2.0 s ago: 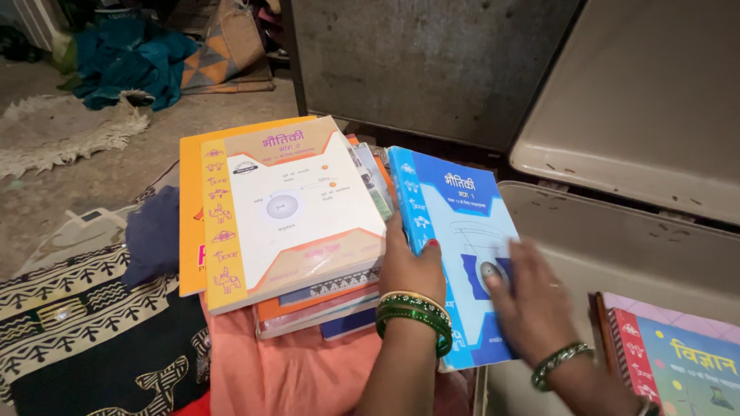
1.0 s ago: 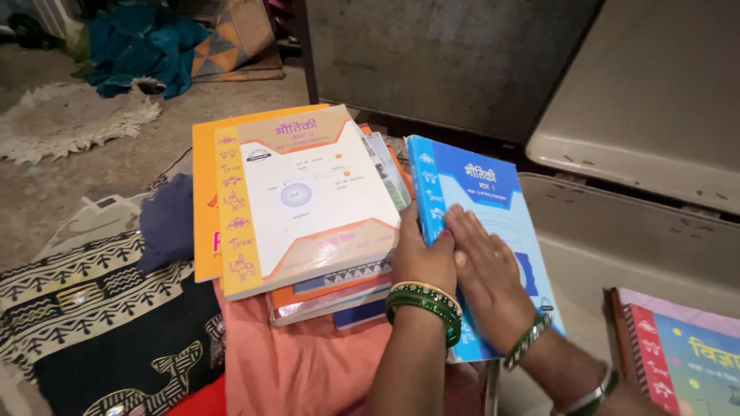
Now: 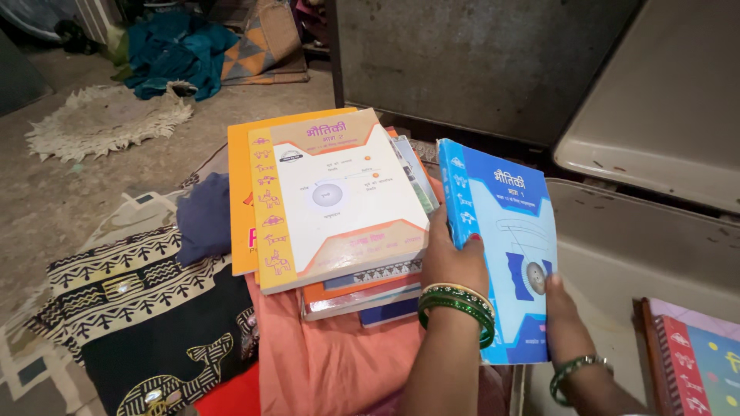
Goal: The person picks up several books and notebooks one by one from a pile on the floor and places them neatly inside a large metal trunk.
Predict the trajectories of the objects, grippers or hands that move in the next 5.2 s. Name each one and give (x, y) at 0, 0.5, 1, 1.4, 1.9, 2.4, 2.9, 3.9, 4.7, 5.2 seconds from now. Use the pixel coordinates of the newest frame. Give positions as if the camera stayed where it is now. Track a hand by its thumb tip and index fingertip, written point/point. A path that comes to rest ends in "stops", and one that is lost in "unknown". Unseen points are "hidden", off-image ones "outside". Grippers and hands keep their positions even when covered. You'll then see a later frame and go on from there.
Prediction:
blue physics textbook: (504, 252) (514, 260) (548, 225) (484, 204) (402, 183) (362, 181) (330, 183) stops
left hand: (472, 239)/(447, 203) (475, 241)/(455, 204) (503, 216)/(477, 162) (418, 194)/(395, 149) (358, 202)/(311, 172) (388, 214)/(350, 182) (390, 219)/(377, 182) (478, 244)/(479, 221) (702, 409)/(709, 353) outside
right hand: (559, 278)/(534, 288) (581, 318)/(548, 316) (590, 315)/(577, 299) (551, 282)/(539, 248) (468, 228)/(455, 203) (416, 219)/(419, 198) (396, 203)/(405, 189) (468, 260)/(456, 247) (655, 358)/(641, 323) outside/(716, 382)

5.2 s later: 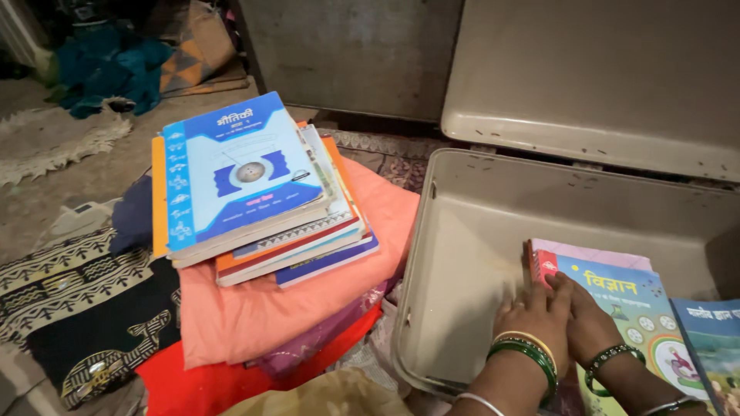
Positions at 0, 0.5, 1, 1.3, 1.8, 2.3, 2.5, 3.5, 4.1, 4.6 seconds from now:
green and blue science textbook with red spine: (624, 335) (624, 335) (624, 335) (629, 347) (631, 345) (595, 331) (584, 322) (541, 298) (559, 297) (550, 295)
left hand: (555, 342)/(561, 278) (577, 368)/(559, 309) (580, 376)/(551, 316) (577, 371)/(547, 314) (571, 364)/(537, 313) (529, 328)/(506, 305) (513, 309)/(509, 310) (496, 312)/(479, 303) (511, 310)/(489, 289) (509, 312)/(489, 292)
right hand: (551, 301)/(552, 277) (570, 339)/(562, 297) (608, 321)/(649, 305) (607, 322)/(656, 311) (615, 324)/(681, 312) (596, 328)/(620, 299) (569, 326)/(589, 293) (592, 337)/(590, 314) (547, 326)/(551, 286) (547, 314)/(556, 282)

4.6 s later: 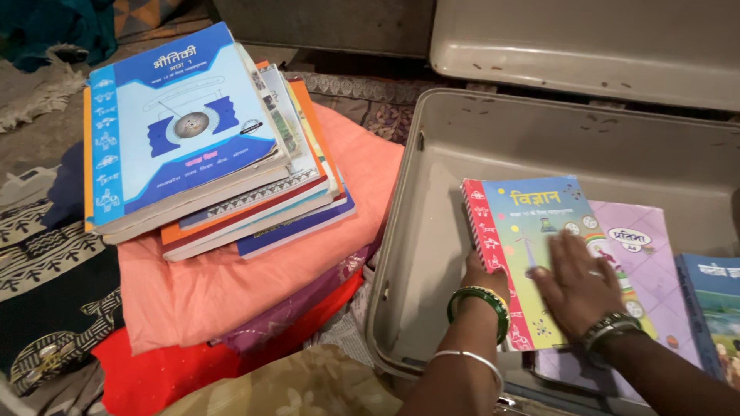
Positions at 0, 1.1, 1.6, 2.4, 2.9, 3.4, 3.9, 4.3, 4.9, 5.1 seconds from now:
green and blue science textbook with red spine: (546, 260) (548, 258) (555, 260) (540, 249) (552, 245) (578, 251) (575, 259) (565, 248) (475, 171) (435, 130)
left hand: (500, 272)/(479, 250) (499, 274)/(480, 254) (527, 283)/(495, 252) (505, 261)/(492, 231) (500, 269)/(491, 257) (510, 284)/(494, 258) (510, 289)/(487, 257) (482, 283)/(462, 232) (361, 203)/(351, 178) (321, 178)/(333, 160)
right hand: (543, 273)/(555, 237) (546, 225)/(578, 202) (573, 267)/(608, 244) (597, 283)/(581, 305) (624, 282)/(615, 270) (642, 295)/(635, 283) (635, 298)/(633, 291) (625, 301)/(617, 288) (523, 224)/(531, 221) (486, 185)/(493, 184)

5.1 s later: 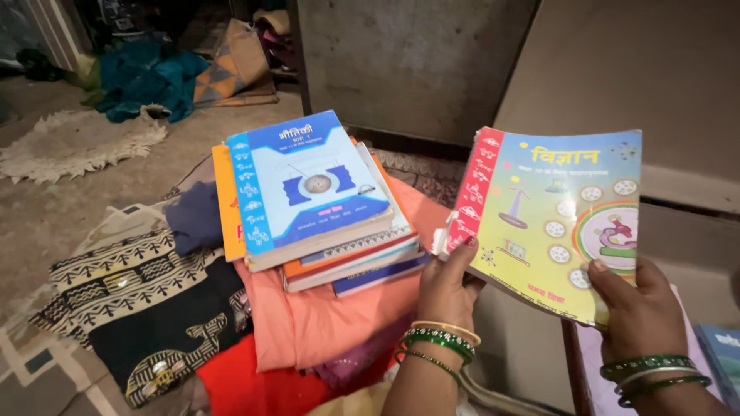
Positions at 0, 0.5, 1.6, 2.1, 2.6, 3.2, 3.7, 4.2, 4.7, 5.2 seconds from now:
green and blue science textbook with red spine: (549, 217) (430, 167) (318, 183) (318, 182) (350, 186) (346, 186) (342, 184) (340, 178) stops
left hand: (469, 242)/(467, 229) (364, 204)/(354, 183) (249, 215)/(217, 195) (251, 213)/(231, 202) (280, 209)/(264, 199) (277, 208)/(263, 198) (279, 209)/(267, 197) (305, 203)/(297, 182) (372, 212)/(359, 190) (398, 223)/(392, 199)
right hand: (596, 263)/(594, 262) (469, 200)/(470, 194) (353, 179)/(354, 179) (355, 182)/(371, 176) (388, 192)/(396, 201) (387, 189)/(397, 190) (387, 181)/(390, 175) (374, 191)/(383, 176) (378, 215)/(376, 187) (411, 248)/(419, 204)

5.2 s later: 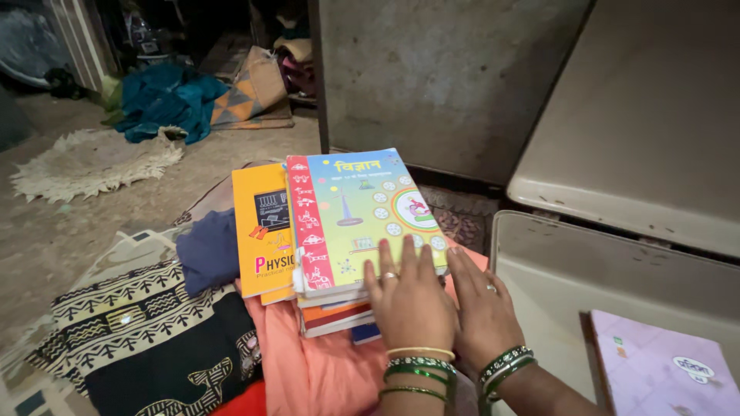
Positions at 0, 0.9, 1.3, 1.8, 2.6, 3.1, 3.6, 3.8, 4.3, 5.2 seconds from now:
lilac notebook: (665, 370) (665, 370) (665, 370) (665, 370) (665, 370) (665, 370) (648, 415) (639, 411) (634, 415) outside
left hand: (433, 274)/(425, 246) (585, 394)/(584, 352) outside/(606, 372) outside/(608, 376) outside outside (628, 411)/(603, 403) outside/(585, 388) outside/(582, 387) outside/(601, 377)
right hand: (444, 300)/(453, 252) (581, 371)/(584, 323) (601, 399)/(605, 359) (613, 408)/(608, 370) outside/(655, 410) outside outside/(617, 415) outside/(592, 389) (668, 410)/(689, 383) (607, 352)/(608, 324)

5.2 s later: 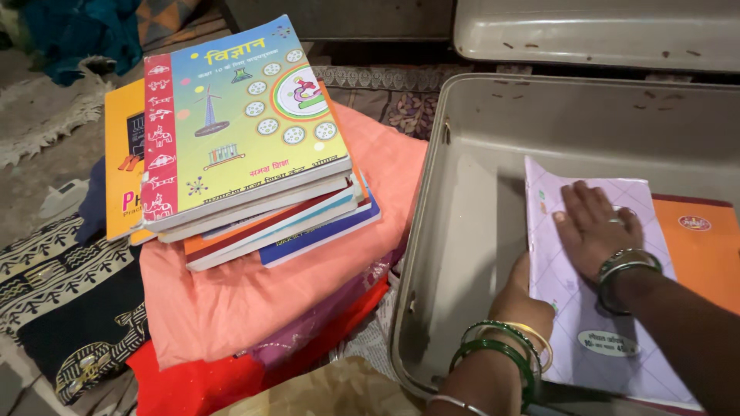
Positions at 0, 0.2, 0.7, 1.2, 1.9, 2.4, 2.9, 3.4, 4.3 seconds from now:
lilac notebook: (601, 283) (602, 285) (615, 298) (630, 301) (632, 305) (616, 266) (609, 241) (525, 180) (38, 150)
left hand: (545, 309)/(533, 249) (544, 308)/(535, 250) (578, 344)/(546, 303) (568, 327)/(553, 275) (561, 324)/(552, 273) (557, 303)/(554, 252) (538, 278)/(530, 222) (431, 207)/(408, 160) (85, 193)/(61, 158)
right hand: (560, 218)/(569, 186) (584, 216)/(599, 185) (611, 232)/(654, 207) (596, 248)/(616, 216) (618, 231)/(677, 208) (638, 267)/(674, 276) (688, 291)/(677, 309) (616, 246)/(609, 216) (254, 183)/(256, 110)

